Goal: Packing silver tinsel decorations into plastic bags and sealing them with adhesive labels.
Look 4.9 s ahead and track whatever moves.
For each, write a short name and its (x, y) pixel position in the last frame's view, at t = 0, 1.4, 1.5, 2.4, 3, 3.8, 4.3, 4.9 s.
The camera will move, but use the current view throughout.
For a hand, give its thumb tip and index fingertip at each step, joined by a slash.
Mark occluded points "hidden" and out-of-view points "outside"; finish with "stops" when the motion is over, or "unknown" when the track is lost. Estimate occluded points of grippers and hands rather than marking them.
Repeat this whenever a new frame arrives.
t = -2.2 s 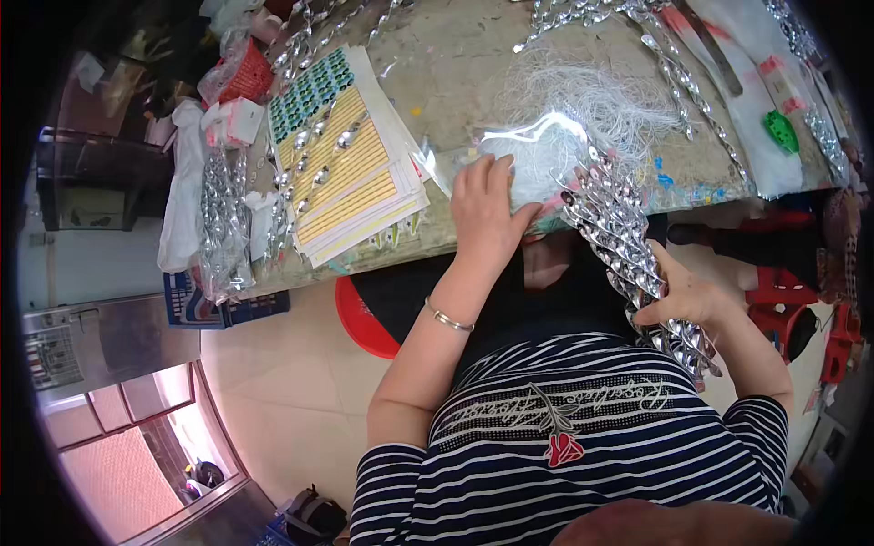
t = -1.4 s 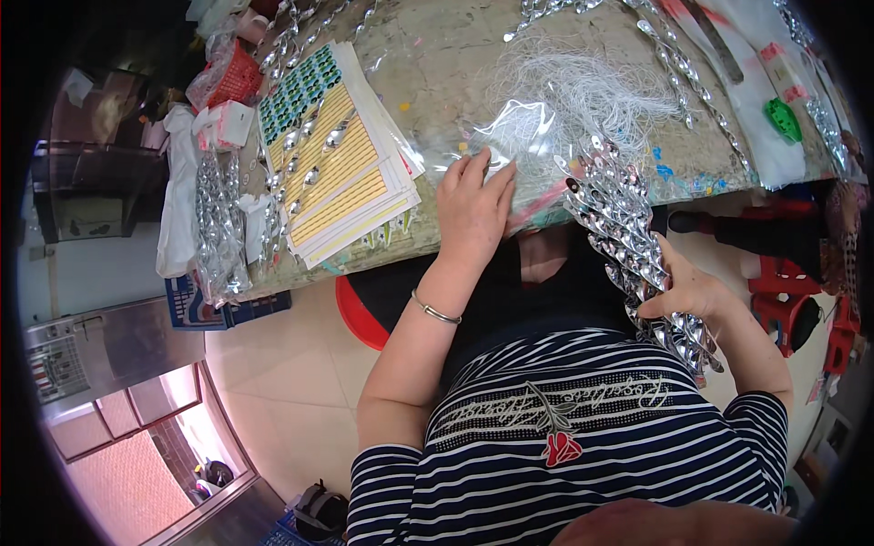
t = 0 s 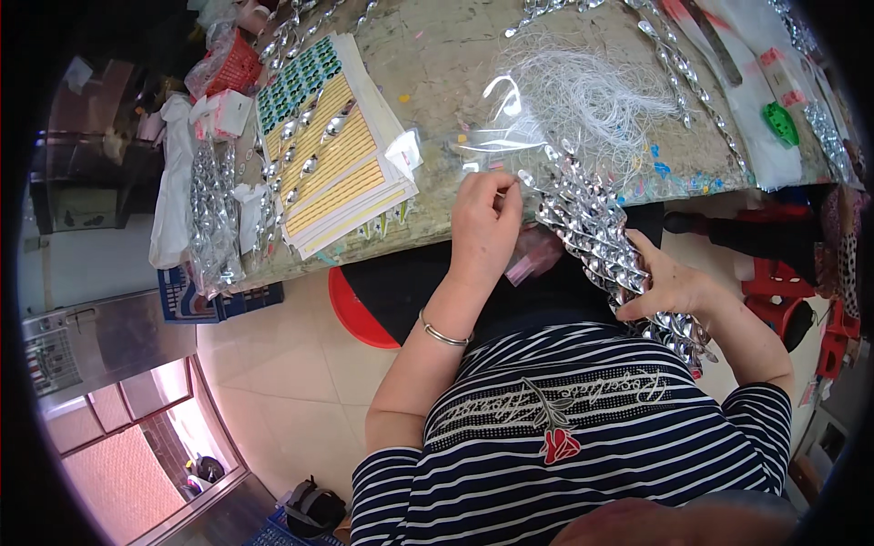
clear plastic bag with pink strip: (485, 171) (487, 140) (488, 140) (489, 138) (477, 123) (463, 101) (464, 79) (462, 73)
left hand: (515, 191)/(512, 185) (502, 150)/(497, 150) (503, 150)/(498, 149) (504, 152)/(505, 141) (531, 178)/(535, 165) (536, 176)/(542, 158) (547, 195)/(556, 178) (562, 185)/(573, 168)
right hand: (620, 316)/(610, 242) (605, 317)/(596, 245) (605, 317)/(596, 245) (603, 321)/(594, 249) (608, 311)/(601, 240) (607, 308)/(601, 240) (613, 307)/(604, 234) (608, 285)/(604, 222)

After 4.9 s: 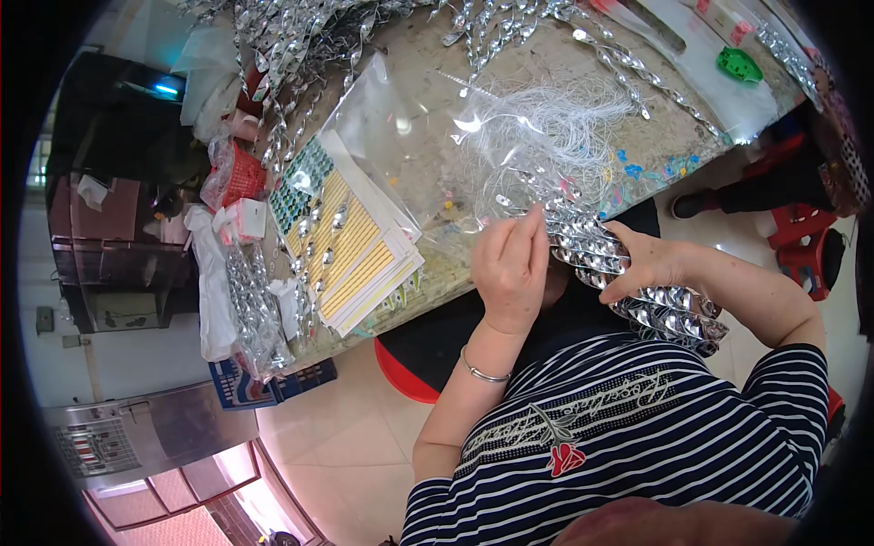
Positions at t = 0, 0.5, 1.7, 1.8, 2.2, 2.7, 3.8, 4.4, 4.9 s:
clear plastic bag with pink strip: (430, 147) (421, 119) (487, 161) stops
left hand: (535, 223)/(537, 207) (532, 232)/(534, 209) (555, 268)/(558, 257) (563, 262)/(564, 245) (565, 258)/(565, 249) (575, 248)/(569, 255) (566, 266)/(549, 233) (575, 267)/(564, 236) (581, 268)/(576, 242)
right hand: (606, 298)/(595, 239) (604, 282)/(591, 224) (602, 279)/(589, 224) (603, 290)/(586, 230) (599, 302)/(586, 232) (604, 294)/(578, 238) (601, 304)/(585, 243) (601, 307)/(585, 244) (611, 301)/(590, 243)

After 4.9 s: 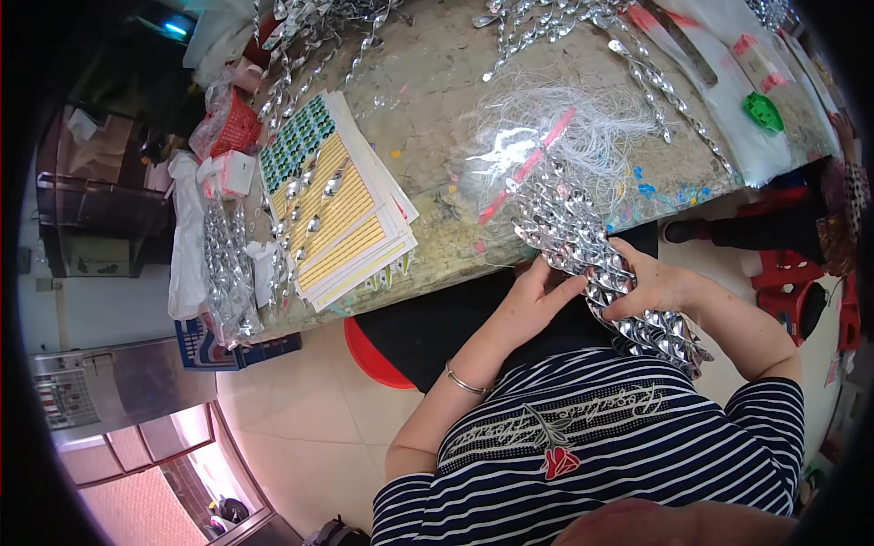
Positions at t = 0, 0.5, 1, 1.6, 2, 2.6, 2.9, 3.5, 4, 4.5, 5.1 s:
bunch of silver spiral tinsel: (598, 263) (598, 269) (595, 273) (592, 278) (599, 272) (610, 273) (612, 271) (611, 273) (602, 286) (602, 285) (598, 278)
left hand: (583, 279)/(579, 251) (552, 267)/(562, 258) (572, 281)/(576, 280) (580, 312)/(585, 303) (585, 295)/(577, 304) (592, 298)/(590, 302) (590, 300)/(589, 304) (570, 273)/(577, 264) (590, 295)/(594, 254) (575, 300)/(581, 295) (604, 299)/(597, 262)
right hand: (608, 317)/(592, 254) (608, 313)/(590, 253) (605, 285)/(584, 252) (601, 308)/(581, 256) (605, 325)/(585, 264) (618, 314)/(599, 256) (623, 312)/(598, 256) (622, 314)/(600, 263) (612, 329)/(590, 279) (618, 326)/(593, 273) (611, 316)/(593, 267)

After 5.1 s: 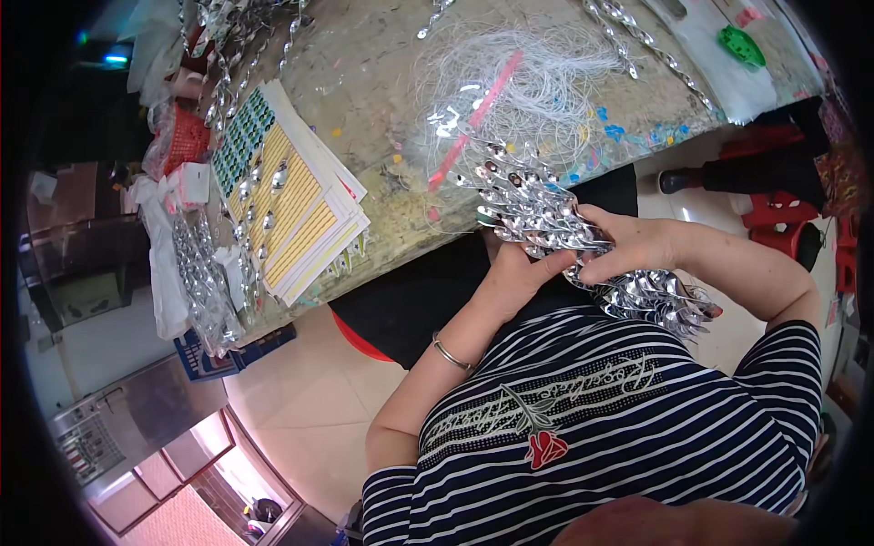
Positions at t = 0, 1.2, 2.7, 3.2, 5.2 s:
bunch of silver spiral tinsel: (567, 235) (558, 247) (552, 224) (543, 222) (534, 211)
left hand: (575, 259)/(566, 217) (559, 274)/(551, 221) (533, 200)/(547, 182) (516, 201)/(539, 183) (503, 182)/(526, 169)
right hand: (584, 279)/(563, 221) (571, 293)/(549, 259) (562, 186)/(543, 179) (570, 197)/(552, 171) (556, 269)/(554, 199)

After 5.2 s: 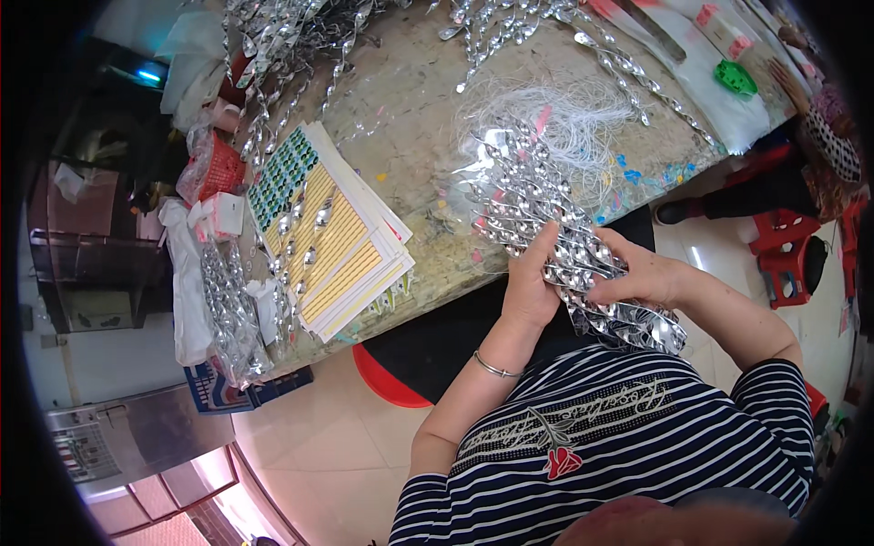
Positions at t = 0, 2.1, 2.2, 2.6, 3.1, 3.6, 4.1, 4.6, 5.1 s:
bunch of silver spiral tinsel: (567, 248) (571, 249) (571, 249) (572, 247) (576, 245) (599, 220) (602, 212) (603, 207) (603, 199)
left hand: (540, 223)/(558, 211) (533, 233)/(555, 215) (533, 234)/(554, 216) (539, 238)/(567, 220) (539, 237)/(557, 223) (537, 243)/(556, 230) (540, 246)/(558, 233) (544, 249)/(559, 238) (542, 244)/(552, 220)
right hand: (591, 297)/(582, 238) (593, 265)/(571, 238) (593, 264)/(571, 238) (590, 256)/(571, 240) (587, 266)/(575, 246) (593, 254)/(582, 226) (591, 258)/(583, 240) (589, 251)/(583, 220) (607, 241)/(610, 205)

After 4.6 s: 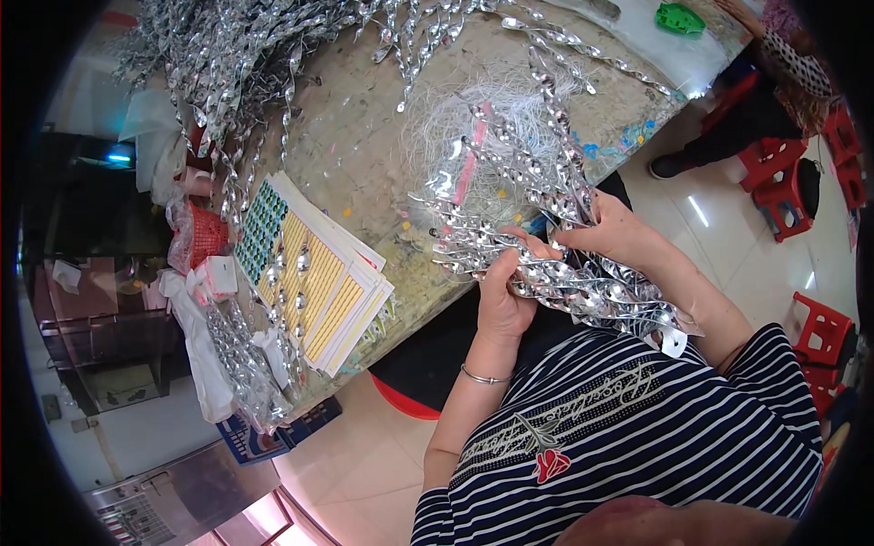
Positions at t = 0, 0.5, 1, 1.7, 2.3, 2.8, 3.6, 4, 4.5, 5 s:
bunch of silver spiral tinsel: (563, 191) (566, 180) (630, 131) (616, 174) (580, 176) (578, 177) (575, 184) (575, 185) (602, 180) (657, 201)
bunch of silver spiral tinsel: (549, 277) (533, 272) (462, 274) (381, 259) (330, 307) (338, 273) (361, 237) stops
left hand: (506, 250)/(522, 234) (496, 249)/(503, 221) (395, 249)/(407, 225) (331, 201)/(338, 205) (304, 256)/(314, 257) (304, 226)/(315, 224) (319, 193)/(312, 195) (284, 204)/(267, 222) (549, 215)/(562, 211) (617, 236)/(622, 220)
right hand: (557, 239)/(547, 208) (579, 222)/(575, 185) (623, 171)/(621, 144) (616, 224)/(617, 210) (584, 228)/(584, 208) (578, 230)/(580, 204) (571, 230)/(564, 207) (573, 228)/(564, 211) (597, 237)/(589, 214) (650, 261)/(643, 231)

